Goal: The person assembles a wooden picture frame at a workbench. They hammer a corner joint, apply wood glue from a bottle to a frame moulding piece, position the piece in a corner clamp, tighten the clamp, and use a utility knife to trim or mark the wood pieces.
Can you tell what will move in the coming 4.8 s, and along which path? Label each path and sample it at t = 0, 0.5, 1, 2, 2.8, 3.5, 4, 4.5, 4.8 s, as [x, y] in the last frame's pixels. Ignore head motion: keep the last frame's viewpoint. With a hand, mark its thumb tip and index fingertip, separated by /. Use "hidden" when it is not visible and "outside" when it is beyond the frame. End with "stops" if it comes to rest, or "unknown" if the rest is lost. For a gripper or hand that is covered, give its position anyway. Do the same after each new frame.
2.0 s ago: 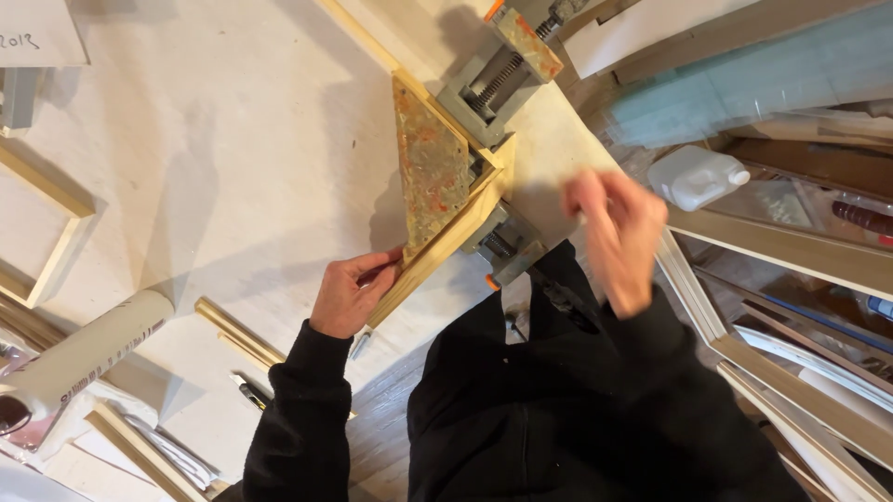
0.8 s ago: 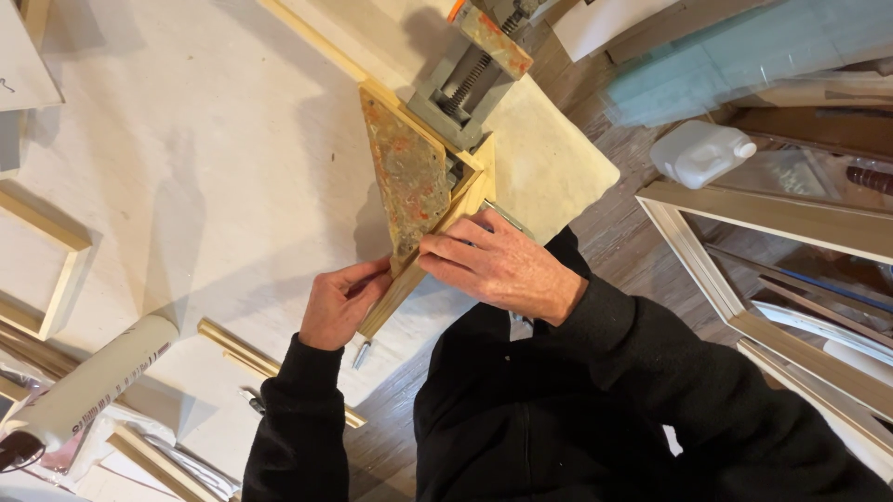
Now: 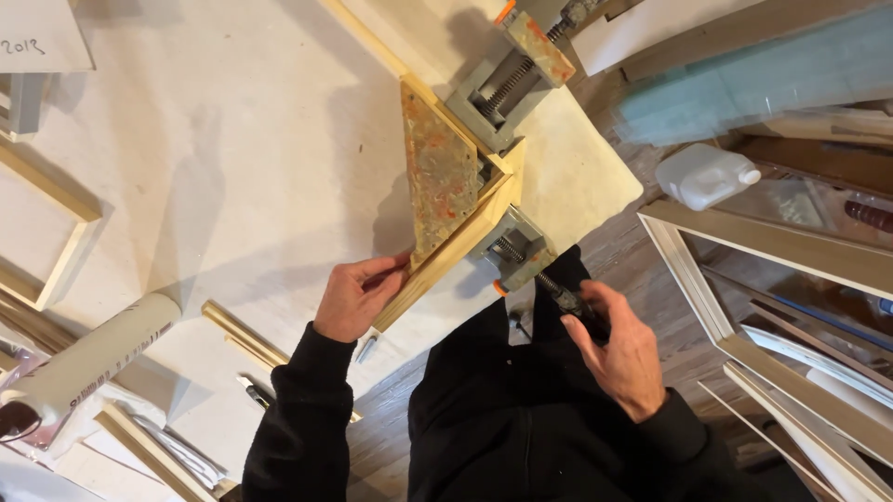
L-shaped pale wooden frame section: [453, 244] [457, 245] [458, 244] [456, 247] [491, 189] [496, 187] [499, 187] [498, 206] [504, 210]
left hand: [399, 275]/[409, 258] [402, 276]/[409, 258] [400, 275]/[408, 258] [399, 272]/[405, 255] [510, 229]/[484, 174] [512, 228]/[492, 184] [509, 227]/[496, 177] [485, 236]/[499, 188] [490, 239]/[508, 192]
right hand: [569, 318]/[592, 282] [580, 308]/[580, 289] [590, 290]/[565, 304] [563, 302]/[563, 292] [550, 302]/[554, 296] [553, 303]/[559, 301] [552, 304]/[558, 300] [546, 312]/[565, 313] [547, 310]/[565, 328]

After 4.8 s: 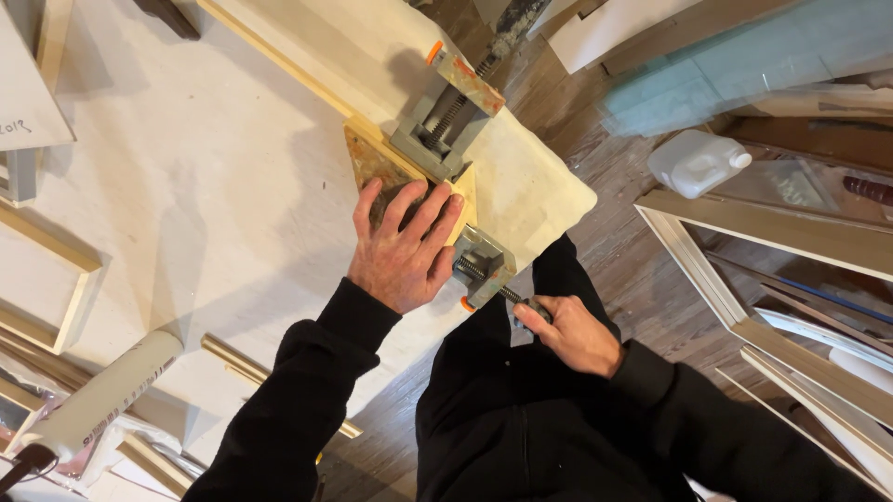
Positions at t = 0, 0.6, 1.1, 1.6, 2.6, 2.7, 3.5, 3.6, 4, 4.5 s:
small grey strip of V-nails: [358, 359] [358, 359] [358, 359] [358, 359] [412, 441] [413, 444] [436, 448] [441, 442] [405, 387] [375, 343]
L-shaped pale wooden frame section: [459, 215] [397, 261] stops
black clamp screw handle: [536, 311] [548, 326] [561, 275] [558, 263] stops
black clamp screw handle: [515, 24] [560, 47] [566, 15] outside stops
left hand: [446, 244]/[455, 198] [550, 331]/[533, 325] [561, 258]/[570, 273] [401, 346]/[370, 353] [414, 454]/[413, 441] [417, 457]/[417, 446] [431, 477]/[425, 472] [432, 473]/[426, 467] [399, 412]/[396, 402] [379, 365]/[364, 364]
right hand: [520, 306]/[542, 321] [578, 114]/[566, 59] [558, 39]/[576, 14] [550, 44]/outside [416, 454]/[389, 458] [419, 458]/[392, 463] [443, 467]/[424, 458] [445, 456]/[429, 447] [434, 409]/[430, 402] [430, 405]/[429, 395]

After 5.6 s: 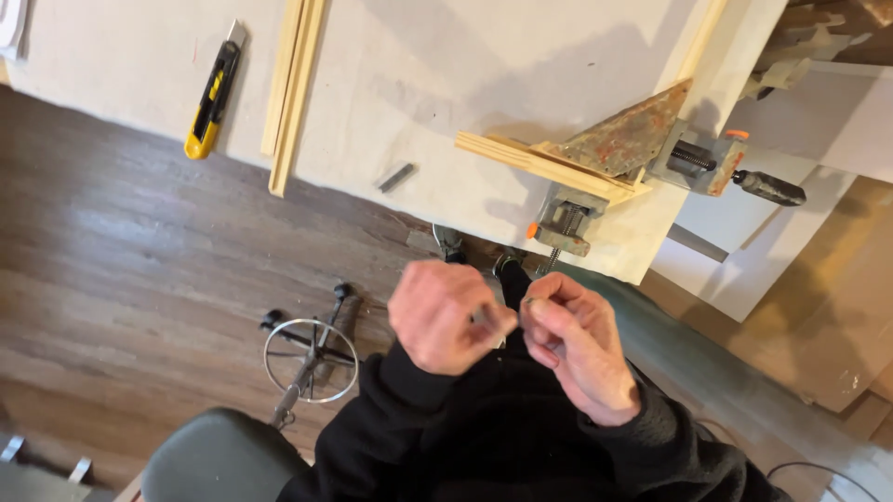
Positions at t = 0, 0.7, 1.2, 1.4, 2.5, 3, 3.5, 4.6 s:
wooden-handled hammer: hidden hidden hidden hidden [787, 192] [703, 247] [692, 245] [724, 255]
left hand: [507, 303]/[488, 292] [545, 274]/[543, 265] [644, 180]/[647, 167] [649, 180]/[650, 168] [645, 186]/[644, 187] [644, 193]/[644, 191] [644, 195]/[644, 189] [620, 199]/[637, 135]
right hand: [536, 306]/[537, 306] [673, 197]/[674, 185] [665, 172]/[662, 161] [667, 174]/[663, 163] [772, 284]/[773, 268] [717, 322]/[728, 289] [709, 317]/[721, 284] [727, 334]/[736, 303]

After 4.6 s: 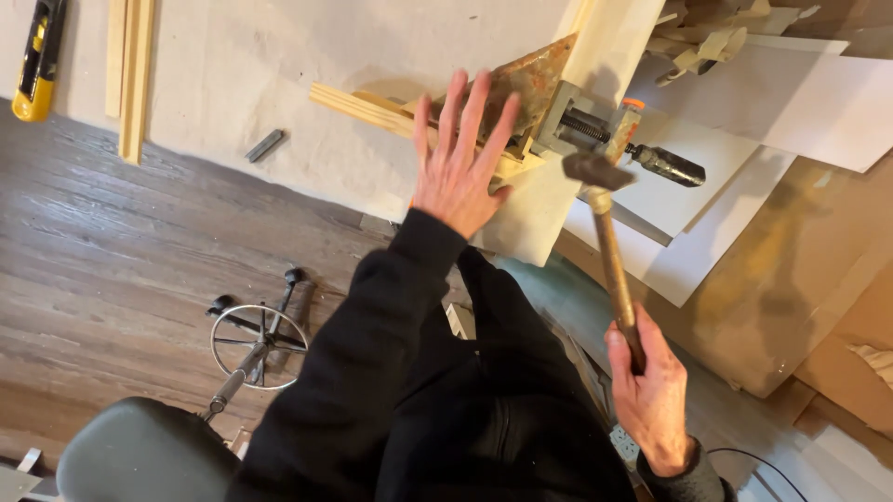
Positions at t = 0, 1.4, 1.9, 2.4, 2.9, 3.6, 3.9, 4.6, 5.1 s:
wooden-handled hammer: [610, 248] [560, 222] [622, 267] [574, 229] [646, 159] outside outside stops
black clamp screw handle: hidden hidden hidden hidden hidden [441, 268] [431, 272] [433, 277] [425, 281]
black clamp screw handle: [670, 166] [670, 166] [670, 166] [670, 166] [670, 166] [670, 166] [670, 166] [666, 148] [683, 166]
left hand: [511, 182]/[513, 107] [496, 175]/[518, 79] [497, 173]/[518, 77] [494, 172]/[516, 78] [511, 185]/[507, 80] [460, 275]/[434, 247] [452, 266]/[436, 267] [452, 279]/[431, 305] [448, 284]/[424, 277]
right hand: [614, 335]/[628, 302] [580, 305]/[590, 290] [581, 316]/[587, 298] [593, 304]/[600, 284] [660, 254]/[669, 227] outside outside [640, 165]/[658, 163] [694, 150]/[667, 207]

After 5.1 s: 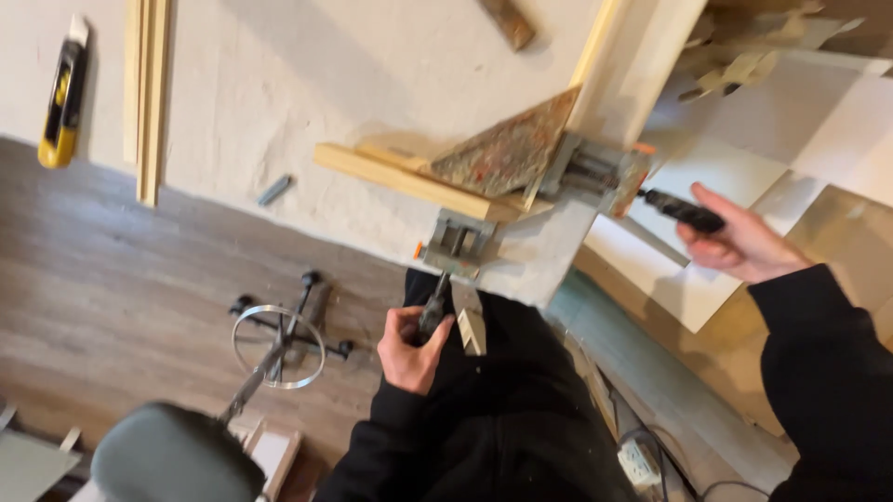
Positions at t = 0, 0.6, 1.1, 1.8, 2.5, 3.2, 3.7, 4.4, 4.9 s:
paint-stained triangular block: [511, 149] [511, 149] [511, 149] [511, 149] [527, 149] [417, 114] stops
L-shaped pale wooden frame section: [421, 185] [421, 185] [421, 185] [421, 185] [421, 185] [515, 204] [466, 185] outside outside
black clamp screw handle: [431, 317] [431, 328] [433, 322] [433, 329] stops
black clamp screw handle: [687, 212] [696, 214] [690, 214] [675, 204] [673, 212] [678, 231] stops
left hand: [452, 321]/[430, 313] [420, 305]/[449, 342] [441, 330]/[422, 320] [493, 237]/[439, 184] [514, 194]/[502, 120] [467, 201]/[457, 144] [393, 226]/[393, 166] outside outside
right hand: [701, 192]/[673, 246] [682, 225]/[702, 207] [710, 195]/[688, 229] [690, 225]/[738, 193] [686, 205]/[709, 189] [584, 96]/[602, 92] [592, 132]/[573, 133] outside outside

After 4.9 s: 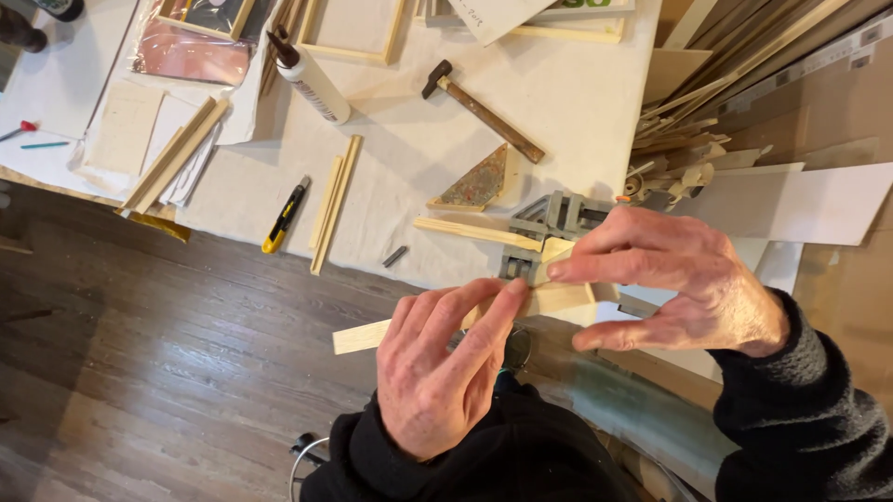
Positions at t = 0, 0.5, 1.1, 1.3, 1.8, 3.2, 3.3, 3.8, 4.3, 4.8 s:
yellow and black utility knife: [286, 216] [286, 216] [286, 216] [286, 216] [286, 216] [286, 216] [293, 228] [474, 308] [553, 296] [552, 299]
L-shaped pale wooden frame section: [523, 304] [533, 304] [530, 308] [530, 310] [438, 302] [362, 214] stops
left hand: [503, 327]/[515, 276] [510, 342]/[528, 286] [512, 340]/[528, 287] [509, 338]/[528, 289] [415, 327]/[403, 286] [283, 253]/[263, 235] [292, 250]/[282, 232] [479, 336]/[470, 319] [516, 273]/[528, 244] [510, 266]/[526, 244]
right hand: [577, 345]/[560, 265] [655, 413]/[618, 324] [636, 403]/[603, 282] [688, 409]/[615, 275] [692, 400]/[649, 330] [474, 375]/[473, 387] [452, 365]/[456, 359] [508, 318]/[504, 281] [548, 276]/[553, 256] [552, 273]/[556, 257]

